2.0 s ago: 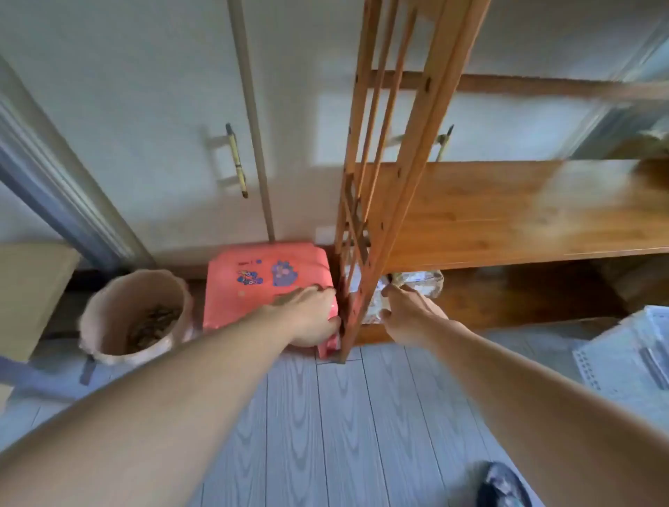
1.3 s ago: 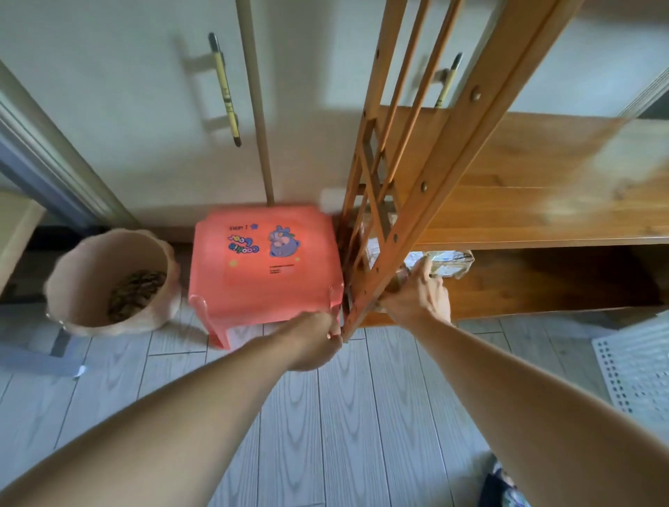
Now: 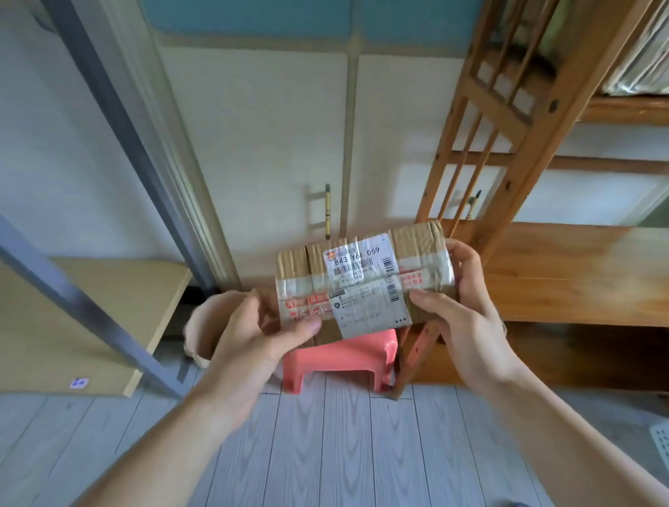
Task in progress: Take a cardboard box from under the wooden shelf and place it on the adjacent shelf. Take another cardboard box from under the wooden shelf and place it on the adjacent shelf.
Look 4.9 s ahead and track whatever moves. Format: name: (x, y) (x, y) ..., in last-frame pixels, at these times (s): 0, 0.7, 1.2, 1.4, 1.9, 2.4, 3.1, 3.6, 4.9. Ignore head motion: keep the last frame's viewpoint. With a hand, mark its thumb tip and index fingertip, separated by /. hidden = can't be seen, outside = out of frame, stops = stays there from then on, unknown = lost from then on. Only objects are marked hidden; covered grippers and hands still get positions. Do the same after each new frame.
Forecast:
flat cardboard box with red-printed tape: (364, 284) (332, 317) (284, 309) (263, 320) outside outside (82, 333) stops
squarish worn cardboard box with white label: (477, 329) (477, 329) (477, 329) (477, 329) (477, 329) (477, 329) (477, 329) (477, 329) (469, 414)
left hand: (317, 329)/(301, 306) (256, 277)/(276, 303) (203, 308)/(203, 314) (179, 315)/(183, 320) outside outside outside outside/(25, 357) (385, 412)/(391, 408)
right hand: (412, 295)/(425, 249) (419, 279)/(418, 305) (345, 327)/(361, 310) (306, 361)/(341, 313) outside/(59, 340) outside (82, 363)/(75, 309) (80, 461)/(88, 392) (451, 423)/(488, 426)

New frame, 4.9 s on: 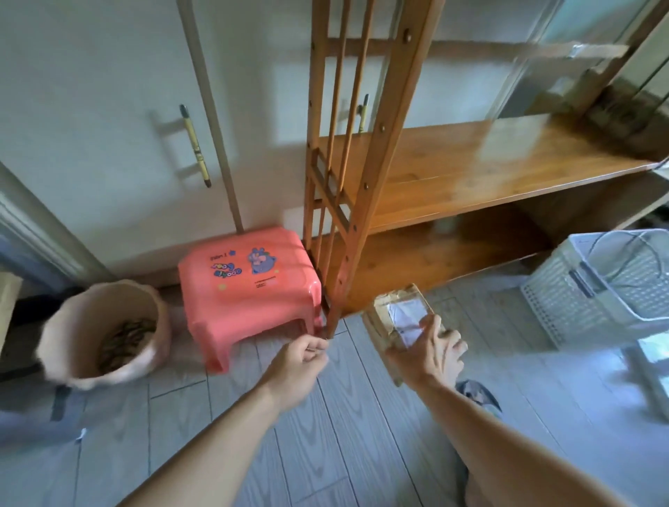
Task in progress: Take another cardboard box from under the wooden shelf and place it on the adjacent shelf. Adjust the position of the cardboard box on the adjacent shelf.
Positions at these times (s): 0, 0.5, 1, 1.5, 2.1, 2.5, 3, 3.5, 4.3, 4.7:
squarish worn cardboard box with white label: (402, 324) hidden hidden hidden hidden hidden hidden outside outside outside

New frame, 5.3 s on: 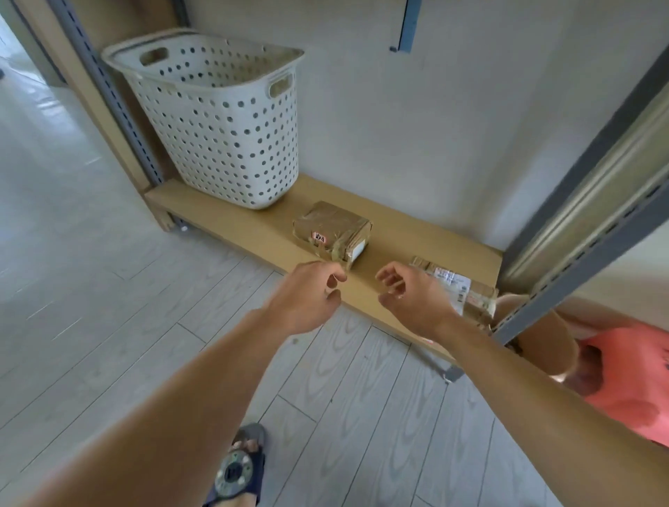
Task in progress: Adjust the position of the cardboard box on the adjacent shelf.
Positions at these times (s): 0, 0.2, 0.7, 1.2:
squarish worn cardboard box with white label: (332, 234) (329, 228) (336, 208) (311, 248)
left hand: (337, 291)/(344, 279) (314, 253)/(322, 240) (301, 190)/(307, 206) (303, 224)/(302, 227)
right hand: (379, 295)/(376, 282) (341, 252)/(356, 225) (325, 205)/(343, 158) (318, 271)/(328, 227)

